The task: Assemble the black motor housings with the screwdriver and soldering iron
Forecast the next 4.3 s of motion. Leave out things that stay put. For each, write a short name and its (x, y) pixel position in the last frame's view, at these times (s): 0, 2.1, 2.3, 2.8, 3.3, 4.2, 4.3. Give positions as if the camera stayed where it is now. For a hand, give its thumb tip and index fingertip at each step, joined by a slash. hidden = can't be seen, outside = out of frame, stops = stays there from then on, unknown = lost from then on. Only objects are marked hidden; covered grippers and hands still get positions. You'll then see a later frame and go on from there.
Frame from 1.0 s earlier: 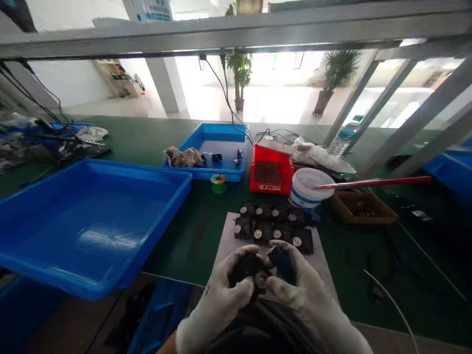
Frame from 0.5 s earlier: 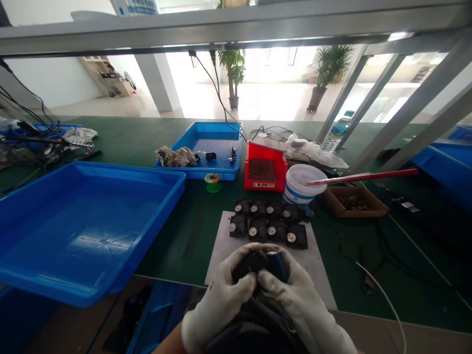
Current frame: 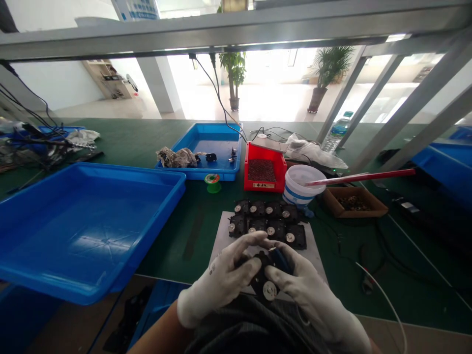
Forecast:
black motor housing: (263, 275) (254, 268) (256, 270) (255, 275) stops
small dark blue battery: (280, 260) (299, 274) (292, 274) (279, 282) stops
left hand: (256, 260)/(265, 237) (253, 267)/(255, 252) (261, 274)/(258, 252) (260, 281)/(261, 255) (260, 282)/(261, 257) (256, 281)/(259, 255) (256, 281)/(259, 256)
right hand: (264, 265)/(263, 245) (285, 267)/(285, 268) (287, 265)/(281, 256) (275, 267)/(274, 275) stops

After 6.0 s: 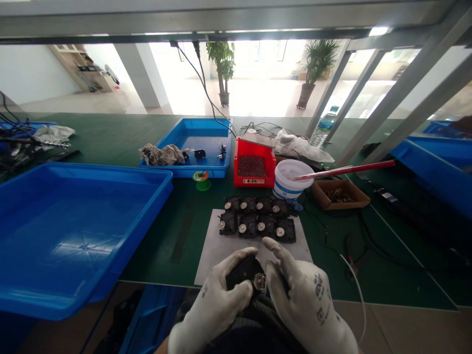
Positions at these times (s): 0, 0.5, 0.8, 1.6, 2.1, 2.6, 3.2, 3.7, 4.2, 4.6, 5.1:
black motor housing: (247, 276) (247, 278) (247, 277) (248, 276) (248, 277) (247, 277) (300, 267) hidden hidden hidden hidden
black motor housing: (228, 223) (228, 223) (228, 223) (228, 223) (228, 223) (228, 223) (228, 223) (228, 223) (248, 259) (247, 283) (251, 276)
small dark blue battery: hidden hidden hidden hidden hidden hidden (329, 258) (311, 265) (294, 273) (280, 278) (277, 273)
left hand: (246, 285)/(256, 253) (247, 288)/(257, 254) (247, 288)/(259, 254) (246, 285)/(256, 252) (247, 289)/(258, 253) (247, 287)/(258, 253) (270, 269)/(263, 229) (226, 232)/(223, 207) (242, 274)/(253, 238) (257, 305)/(256, 263) (257, 287)/(262, 272)
right hand: (272, 262)/(263, 241) (272, 262)/(262, 243) (271, 262)/(262, 243) (273, 260)/(263, 240) (272, 262)/(261, 243) (270, 264)/(259, 245) (318, 252)/(305, 245) unknown

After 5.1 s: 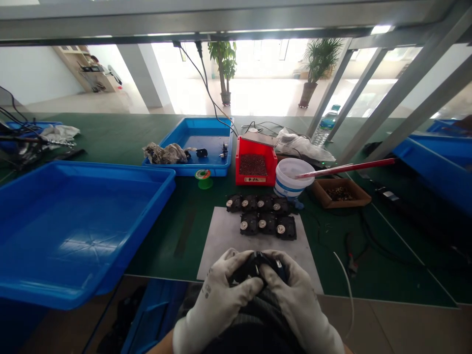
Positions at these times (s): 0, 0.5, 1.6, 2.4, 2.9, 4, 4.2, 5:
small dark blue battery: (277, 267) (280, 280) (294, 285) hidden hidden (297, 272) (291, 274) (270, 279)
left hand: (258, 281)/(262, 267) (251, 269)/(262, 259) (260, 283)/(258, 254) (251, 288)/(262, 258) (250, 288)/(263, 258) (246, 276)/(251, 250) (246, 276)/(251, 250) (247, 279)/(253, 251)
right hand: (263, 262)/(260, 260) (265, 270)/(259, 264) (298, 269)/(291, 243) (272, 270)/(264, 248) (271, 271)/(260, 250) (280, 267)/(279, 264) (279, 261)/(272, 256) (267, 259)/(264, 268)

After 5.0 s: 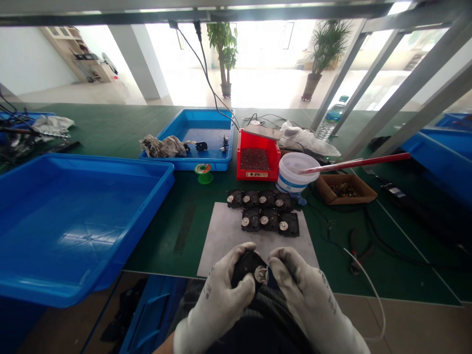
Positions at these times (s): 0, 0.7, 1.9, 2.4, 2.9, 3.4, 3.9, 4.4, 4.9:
black motor housing: (250, 270) (248, 271) (247, 271) (246, 270) (246, 270) (247, 269) (243, 262) (250, 268) (257, 222)
small dark blue battery: (273, 278) (271, 278) (269, 280) (268, 279) (268, 279) (269, 278) (286, 288) (271, 277) (278, 227)
left hand: (250, 278)/(255, 248) (250, 276)/(254, 246) (248, 278)/(252, 249) (246, 278)/(251, 248) (247, 275)/(251, 247) (247, 275)/(251, 245) (242, 265)/(248, 239) (248, 274)/(257, 244) (255, 228)/(266, 204)
right hand: (271, 257)/(267, 267) (268, 259)/(266, 268) (267, 258)/(264, 270) (266, 258)/(264, 269) (265, 257)/(263, 267) (265, 259)/(263, 267) (272, 257)/(265, 285) (272, 253)/(264, 248) (278, 207)/(271, 207)

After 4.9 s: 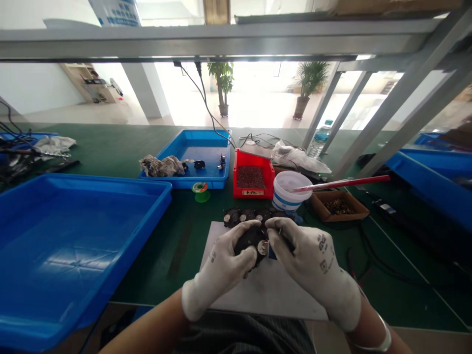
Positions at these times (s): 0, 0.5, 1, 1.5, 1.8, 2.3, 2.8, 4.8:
black motor housing: (253, 244) (251, 232) (251, 234) (252, 236) (251, 235) (251, 235) (259, 234) (233, 244)
left hand: (251, 251)/(262, 225) (251, 234)/(260, 216) (251, 237)/(259, 218) (251, 239)/(257, 221) (252, 238)/(259, 220) (252, 238)/(258, 219) (255, 237)/(261, 218) (245, 224)/(255, 229)
right hand: (272, 229)/(267, 229) (265, 218)/(261, 218) (264, 222)/(262, 222) (265, 223)/(262, 225) (265, 223)/(262, 225) (265, 223)/(261, 225) (290, 232)/(298, 211) (238, 248)/(250, 260)

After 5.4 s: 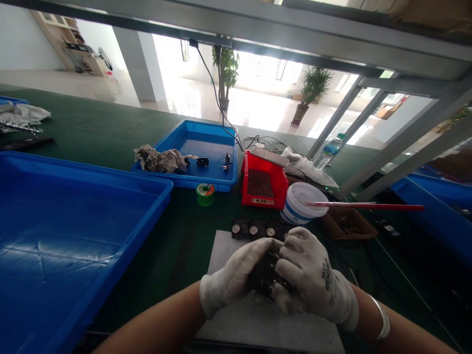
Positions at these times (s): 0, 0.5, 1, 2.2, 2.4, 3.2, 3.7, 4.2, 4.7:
black motor housing: (265, 271) (269, 268) (267, 265) (265, 248) (265, 249) (265, 249) (276, 256) (293, 261) (295, 266)
left hand: (277, 263)/(285, 249) (289, 261)/(292, 249) (269, 230)/(292, 252) (269, 252)/(269, 230) (258, 232)/(264, 222) (253, 224)/(264, 218) (259, 229)/(273, 224) (289, 265)/(281, 255) (292, 275)/(285, 259)
right hand: (272, 274)/(285, 284) (264, 275)/(275, 268) (265, 270)/(278, 275) (275, 279)/(270, 290) (292, 278)/(286, 277) (283, 277)/(269, 258) (296, 249)/(279, 252) (313, 266)/(296, 256) (317, 267)/(295, 254)

